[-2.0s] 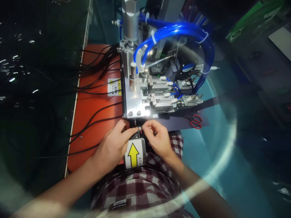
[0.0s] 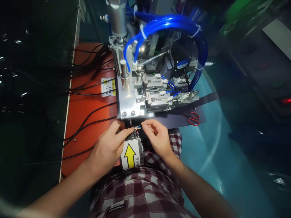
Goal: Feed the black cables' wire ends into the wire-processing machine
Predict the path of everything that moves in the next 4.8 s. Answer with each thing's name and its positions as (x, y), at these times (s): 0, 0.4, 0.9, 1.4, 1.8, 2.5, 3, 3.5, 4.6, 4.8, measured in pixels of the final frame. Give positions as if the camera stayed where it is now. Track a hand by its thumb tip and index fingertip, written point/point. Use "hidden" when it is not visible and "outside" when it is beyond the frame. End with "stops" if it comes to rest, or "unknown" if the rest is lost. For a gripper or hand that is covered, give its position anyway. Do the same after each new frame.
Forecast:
black cable with stripped wire ends: (78, 154) (78, 154) (77, 154) (77, 153) (74, 156) (75, 154) (77, 154) (73, 155) (64, 162) (62, 163)
left hand: (127, 135)/(136, 129) (127, 135)/(136, 129) (125, 137)/(133, 130) (122, 140)/(132, 130) (122, 141)/(132, 130) (123, 139)/(132, 130) (124, 139)/(134, 130) (122, 137)/(131, 130) (119, 133)/(123, 133) (117, 133)/(121, 137)
right hand: (143, 126)/(142, 127) (140, 126)/(140, 129) (140, 125)/(140, 129) (141, 128)/(143, 134) (140, 129)/(140, 135) (139, 128)/(141, 132) (138, 124)/(139, 131) stops

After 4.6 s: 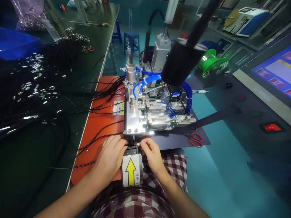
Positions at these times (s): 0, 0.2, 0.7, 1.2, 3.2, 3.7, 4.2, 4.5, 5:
black cable with stripped wire ends: (83, 165) (81, 166) (82, 162) (83, 164) (98, 139) stops
black cable with stripped wire ends: hidden hidden hidden hidden (37, 178) (37, 170) (48, 176) (53, 201) (71, 191)
left hand: (125, 146)/(128, 147) (123, 146)/(126, 150) (119, 149)/(126, 151) (129, 153)/(138, 147) (31, 179)/(40, 178) (34, 155)/(54, 143) unknown

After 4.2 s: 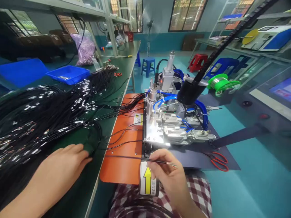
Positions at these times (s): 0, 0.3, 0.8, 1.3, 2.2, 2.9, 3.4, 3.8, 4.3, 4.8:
black cable with stripped wire ends: (102, 156) (101, 176) (112, 173) (113, 172) (114, 170) stops
right hand: (146, 164)/(147, 165) (147, 172)/(148, 169) (168, 161)/(165, 163) (159, 165)/(160, 168) (162, 168)/(160, 163) (159, 163)/(161, 168) (161, 165)/(161, 170) (161, 169)/(161, 167) (162, 169)/(162, 171) (163, 170)/(164, 173)

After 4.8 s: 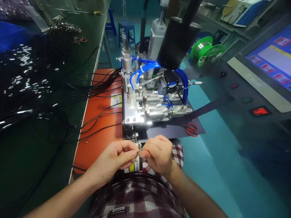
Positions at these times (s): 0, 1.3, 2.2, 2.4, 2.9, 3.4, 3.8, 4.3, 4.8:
left hand: (138, 151)/(138, 157) (138, 147)/(139, 149) (139, 153)/(138, 154) (141, 157)/(140, 159) (138, 152)/(136, 154) (138, 151)/(137, 155) (138, 148)/(135, 153) (136, 148)/(133, 153) (136, 146)/(134, 152)
right hand: (142, 153)/(143, 154) (141, 146)/(141, 149) (141, 150)/(144, 154) (140, 151)/(144, 155) (140, 148)/(141, 152) (140, 148)/(141, 153) (140, 148)/(138, 149) (136, 146)/(139, 151) (138, 145)/(138, 148)

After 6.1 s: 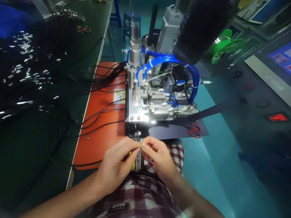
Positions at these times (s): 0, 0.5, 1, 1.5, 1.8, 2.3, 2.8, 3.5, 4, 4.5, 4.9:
black cable with stripped wire ends: (85, 165) (87, 154) (89, 149) (89, 149) (89, 149) (89, 149) (89, 149) (89, 148) (88, 149) (87, 150) (86, 151)
left hand: (137, 150)/(144, 150) (131, 136)/(137, 136) (129, 136)/(139, 133) (131, 136)/(138, 133) (132, 136)/(138, 133) (131, 137)/(138, 133) (131, 137)/(138, 133) (132, 137)/(137, 134) (132, 136)/(137, 134) (131, 137)/(136, 136) (132, 136)/(136, 136)
right hand: (142, 144)/(144, 151) (143, 131)/(145, 136) (142, 130)/(143, 135) (142, 130)/(143, 135) (142, 130)/(144, 136) (142, 130)/(144, 137) (142, 130)/(144, 136) (143, 131)/(144, 135) (141, 129)/(142, 132) (143, 130)/(144, 135) (142, 135)/(142, 141)

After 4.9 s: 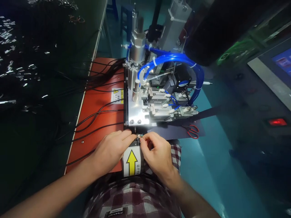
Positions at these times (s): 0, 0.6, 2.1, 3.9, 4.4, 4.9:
black cable with stripped wire ends: (80, 159) (79, 161) (75, 171) (75, 170) (75, 170) hidden
left hand: (131, 140)/(135, 140) (129, 140)/(136, 138) (126, 144)/(136, 138) (91, 155)/(97, 145) (1, 184)/outside outside/(6, 160)
right hand: (142, 138)/(142, 145) (142, 132)/(143, 139) (142, 133)/(142, 138) (157, 140)/(154, 144) (159, 145)/(155, 153) (143, 162)/(144, 171)

